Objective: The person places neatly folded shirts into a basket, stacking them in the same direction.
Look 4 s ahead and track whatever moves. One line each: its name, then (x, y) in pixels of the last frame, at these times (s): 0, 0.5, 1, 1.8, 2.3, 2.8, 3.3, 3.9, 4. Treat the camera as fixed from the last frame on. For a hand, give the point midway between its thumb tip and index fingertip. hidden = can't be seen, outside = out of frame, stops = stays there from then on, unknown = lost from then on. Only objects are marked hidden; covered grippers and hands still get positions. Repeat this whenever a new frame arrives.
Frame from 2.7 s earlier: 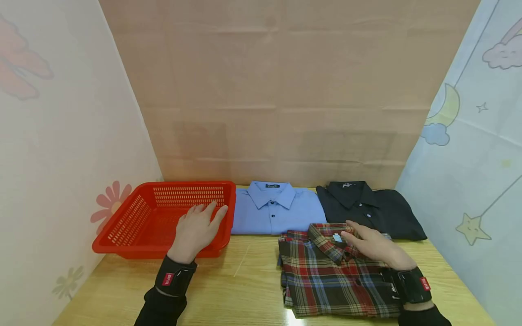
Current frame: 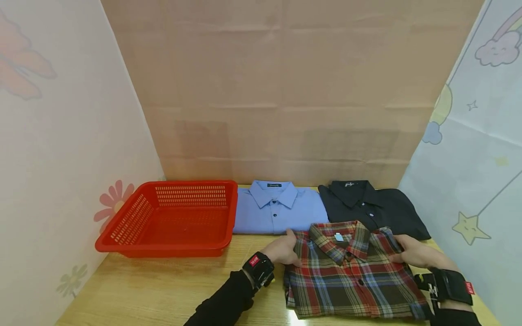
red plaid folded shirt: (351, 269) (349, 266) (338, 246) (329, 232) (319, 223) (312, 217) (301, 210) (277, 202) (277, 203)
left hand: (301, 250) (304, 257) (294, 232) (286, 221) (279, 206) (271, 195) (254, 190) (232, 168) (230, 165)
right hand: (392, 250) (395, 238) (381, 221) (379, 214) (373, 203) (364, 200) (356, 191) (330, 183) (330, 183)

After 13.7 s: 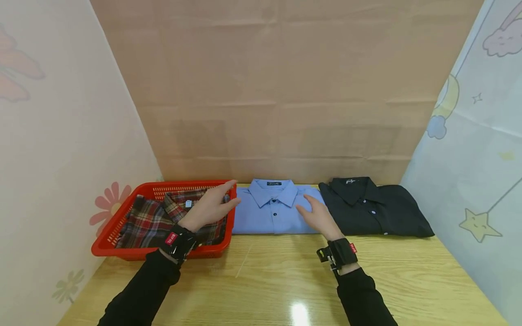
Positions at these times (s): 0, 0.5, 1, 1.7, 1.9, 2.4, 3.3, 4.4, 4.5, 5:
light blue folded shirt: (277, 209) (277, 209) (277, 209) (277, 209) (277, 209) (277, 211) (281, 216) (289, 218) stops
left hand: (242, 192) (262, 191) (277, 199) (264, 212) (259, 216) (261, 220) (261, 225) (255, 217) (256, 218) (260, 216)
right hand: (305, 201) (308, 204) (310, 207) (320, 213) (324, 216) (319, 210) (316, 215) (327, 215) stops

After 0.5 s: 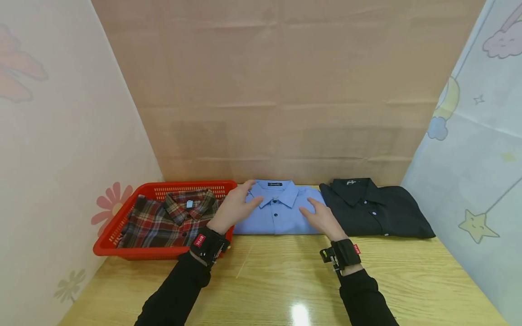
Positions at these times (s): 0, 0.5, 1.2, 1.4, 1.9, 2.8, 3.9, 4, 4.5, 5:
light blue folded shirt: (278, 209) (278, 209) (278, 209) (278, 209) (278, 211) (282, 216) (289, 218) stops
left hand: (263, 191) (278, 200) (264, 213) (260, 216) (262, 221) (262, 225) (256, 218) stops
right hand: (308, 204) (311, 208) (321, 214) (324, 217) (319, 210) (316, 215) (328, 216) stops

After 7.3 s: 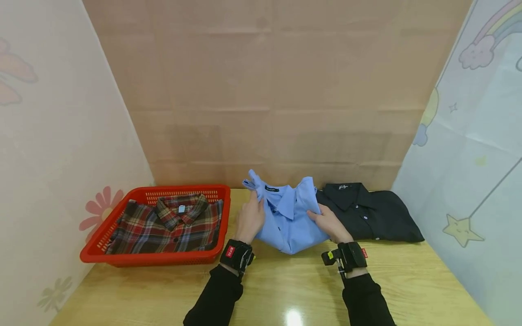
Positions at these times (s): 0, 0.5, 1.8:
light blue folded shirt: (285, 220) (280, 217) (252, 213)
left hand: (265, 200) (260, 198) (217, 186)
right hand: (313, 209) (309, 207) (292, 205)

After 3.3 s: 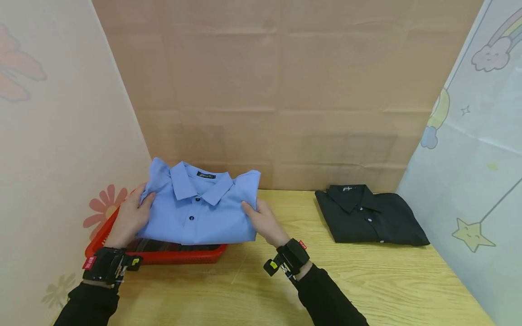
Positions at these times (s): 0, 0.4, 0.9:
light blue folded shirt: (198, 209) (181, 210) (170, 213)
left hand: (152, 187) (134, 189) (121, 192)
right hand: (243, 205) (225, 209) (213, 210)

